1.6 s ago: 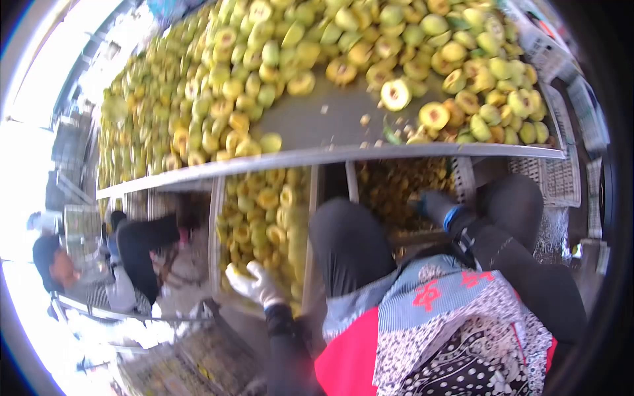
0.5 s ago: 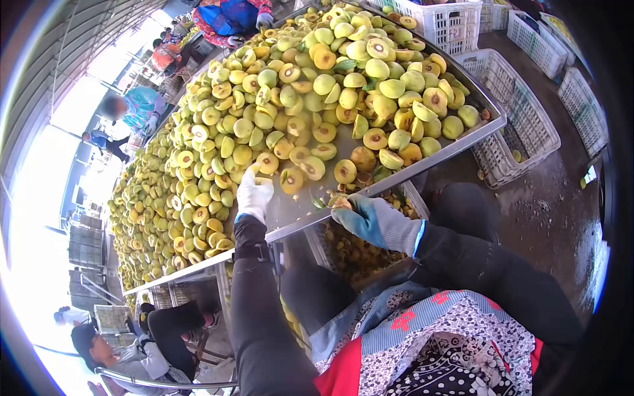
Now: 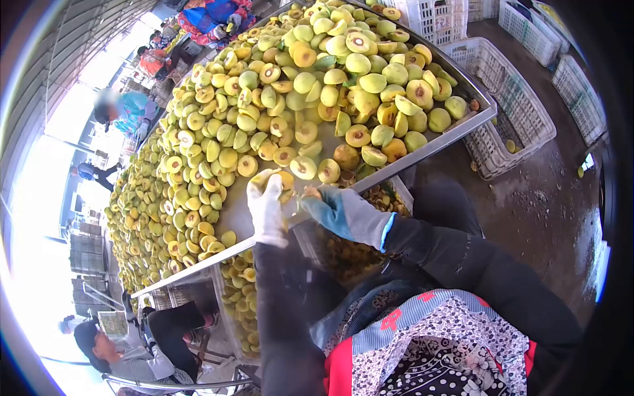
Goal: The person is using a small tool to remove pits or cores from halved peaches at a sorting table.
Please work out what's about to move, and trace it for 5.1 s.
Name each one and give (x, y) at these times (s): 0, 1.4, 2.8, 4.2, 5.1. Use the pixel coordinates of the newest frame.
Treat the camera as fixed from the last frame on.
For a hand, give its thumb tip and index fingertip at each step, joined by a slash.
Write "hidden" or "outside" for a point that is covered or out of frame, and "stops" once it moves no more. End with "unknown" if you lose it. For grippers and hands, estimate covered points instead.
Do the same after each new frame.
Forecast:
small pitting tool: (305, 195) (299, 220) (302, 240) (311, 198) (305, 214)
peach half: (276, 181) (290, 216) (291, 234) hidden hidden
peach half: (310, 149) (310, 149) (310, 149) (294, 194) (298, 208)
left hand: (276, 177)/(273, 171) (280, 209)/(284, 198) (261, 212)/(282, 221) (270, 182)/(289, 176) (259, 204)/(287, 188)
right hand: (309, 201)/(311, 201) (299, 235)/(307, 231) (306, 244)/(329, 273) (310, 207)/(310, 212) (301, 221)/(304, 234)

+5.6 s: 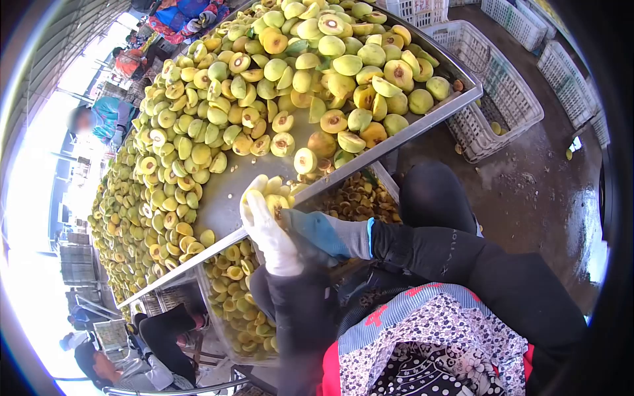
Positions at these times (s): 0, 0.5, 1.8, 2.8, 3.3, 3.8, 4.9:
small pitting tool: (280, 211) hidden (303, 178) (289, 203) (292, 210) (301, 213) hidden
peach half: (305, 160) (305, 160) (285, 164) (284, 199) (283, 205) (293, 210) (283, 222)
left hand: (243, 193)/(263, 182) (262, 187)/(291, 201) (295, 161)/(278, 146) (265, 187)/(277, 177) (244, 194)/(278, 179) (267, 180)/(295, 182) (241, 206)/(271, 195)
right hand: (284, 218)/(292, 248) (284, 228)/(311, 260) (308, 182)/(307, 200) (284, 234)/(282, 221) (291, 218)/(301, 222) (303, 225)/(313, 219) (291, 230)/(314, 263)

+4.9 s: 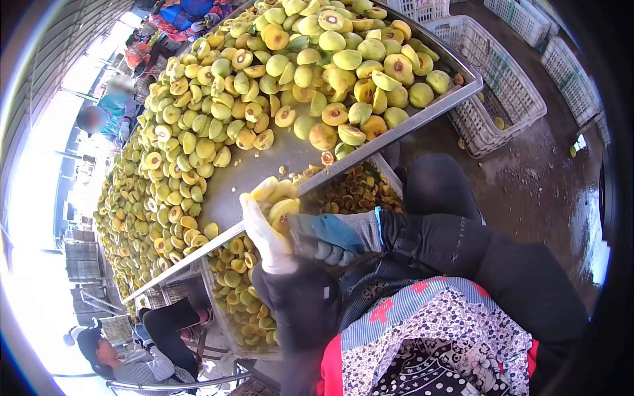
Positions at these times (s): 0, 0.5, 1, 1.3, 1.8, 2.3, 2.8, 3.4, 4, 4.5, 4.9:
small pitting tool: hidden hidden (309, 220) (297, 215) (285, 210) (286, 184) (294, 188) (291, 192) (301, 192) (294, 186) (295, 198)
peach half: (283, 213) (284, 217) (219, 269) hidden hidden hidden hidden hidden hidden hidden hidden
peach half: hidden hidden hidden hidden (206, 189) (266, 180) (280, 184) (283, 184) (289, 187) (285, 179) (283, 192)
left hand: (243, 196)/(272, 187) (251, 194)/(276, 203) (197, 256)/(198, 249) (185, 237)/(179, 244) (193, 178)/(206, 179) (240, 171)/(264, 159) (269, 176)/(271, 161) (256, 181)/(272, 165) (265, 184)/(277, 164) (261, 179)/(271, 160) (244, 182)/(282, 171)
right hand: (291, 221)/(314, 253) (290, 231)/(315, 262) (310, 229)/(324, 226) (295, 225)/(311, 220) (282, 219)/(296, 215) (283, 196)/(287, 197) (290, 207)/(293, 200) (287, 200)/(282, 213) (295, 201)/(296, 204) (292, 208)/(292, 211) (292, 208)/(299, 205)

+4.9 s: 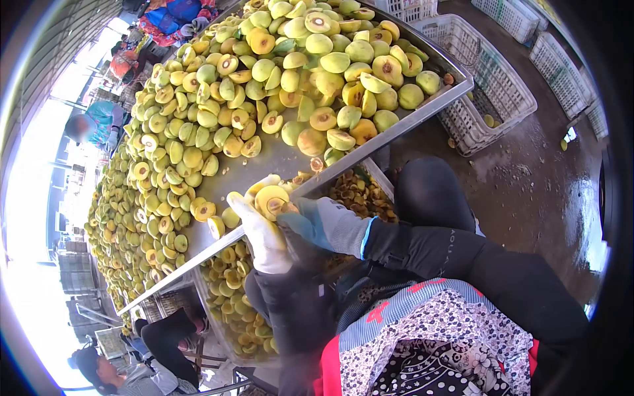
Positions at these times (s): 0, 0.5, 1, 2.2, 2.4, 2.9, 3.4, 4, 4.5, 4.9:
small pitting tool: (285, 208) (297, 213) (295, 210) (288, 225) (286, 227) (277, 226) (265, 216) (274, 214) (278, 213) (281, 215)
peach half: (272, 202) (286, 209) (289, 204) (258, 224) (213, 263) hidden hidden hidden hidden hidden
peach half: (216, 228) (216, 228) (216, 228) (216, 228) (216, 228) (220, 221) (250, 214) (264, 211) stops
left hand: (232, 194)/(271, 180) (256, 187)/(287, 190) (261, 188)/(286, 185) (231, 203)/(248, 205) (187, 254)/(195, 242) (221, 219)/(207, 217) (235, 206)/(237, 192) (231, 207)/(246, 190) (245, 203)/(256, 184) (243, 209)/(247, 185)
right hand: (283, 219)/(289, 214) (290, 226)/(299, 220) (291, 218)/(295, 230) (287, 240)/(296, 257) (291, 226)/(303, 256) (273, 232)/(291, 257) (260, 227)/(268, 228) (269, 223)/(275, 232) (274, 221)/(276, 234) (277, 228)/(285, 233)

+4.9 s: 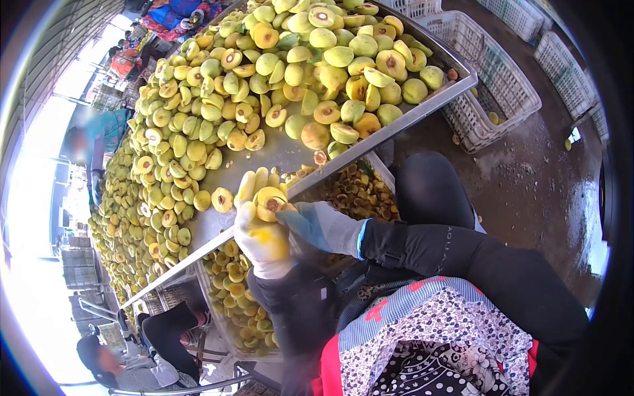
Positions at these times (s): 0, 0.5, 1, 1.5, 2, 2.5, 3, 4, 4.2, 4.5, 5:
small pitting tool: (284, 208) (284, 208) (291, 214) (292, 219) (289, 215) (282, 223) (279, 225) (272, 229) (268, 227) (277, 226) (274, 224)
peach half: (270, 204) (276, 207) (278, 210) (281, 218) (275, 213) (276, 219) (281, 215) (237, 237) (253, 229) (263, 223) (269, 219)
left hand: (246, 201)/(250, 177) (256, 200)/(258, 183) (249, 196)/(255, 179) (256, 203)/(257, 185) (249, 206)/(245, 186) (251, 208)/(258, 188) (255, 194)/(286, 202) (204, 230)/(219, 219) (221, 218)/(235, 208) (234, 220)/(245, 203) (236, 218)/(253, 201)
right hand: (280, 220)/(288, 226) (283, 209)/(289, 237) (285, 218)/(297, 228) (286, 235)/(288, 237) (286, 231)/(281, 231) (288, 243)/(281, 240) (284, 223)/(310, 255) (273, 242)/(285, 260) (267, 239)/(274, 248) (268, 236)/(273, 243) (273, 232)/(284, 251)

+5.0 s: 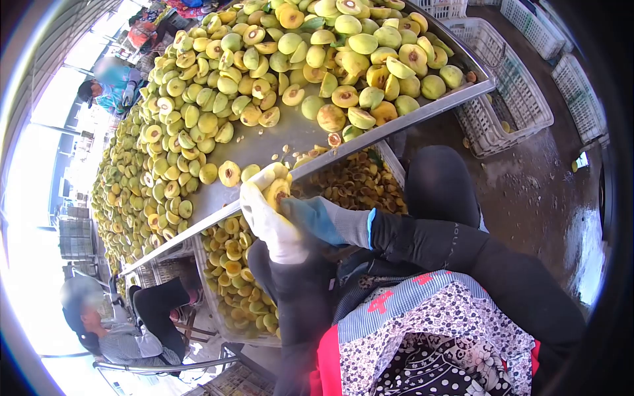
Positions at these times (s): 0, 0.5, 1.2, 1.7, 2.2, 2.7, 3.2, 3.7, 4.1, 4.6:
small pitting tool: (283, 199) (294, 234) (302, 205) (297, 201) (292, 204) (273, 174) (285, 185) (280, 196) (277, 204) (290, 204)
peach half: (278, 194) (256, 208) hidden hidden hidden hidden hidden hidden hidden hidden
peach half: (229, 173) (229, 173) (229, 173) (229, 173) (229, 170) (262, 175) (275, 180) (280, 185) (282, 195) (201, 248)
left hand: (247, 188)/(265, 173) (228, 195)/(242, 196) (234, 263)/(224, 266) (245, 312)/(235, 313) (232, 169)/(217, 158) (237, 168)/(241, 159) (244, 170)/(262, 158) (252, 170)/(271, 163) (261, 168)/(282, 183) (182, 238)/(189, 228)
right hand: (283, 206)/(290, 228) (296, 217)/(320, 247) (302, 202)/(320, 227) (297, 201)/(315, 225) (288, 211)/(296, 219) (270, 186)/(276, 185) (281, 195)/(284, 197) (280, 197)/(295, 224) (286, 204)/(311, 238) (292, 207)/(314, 236)

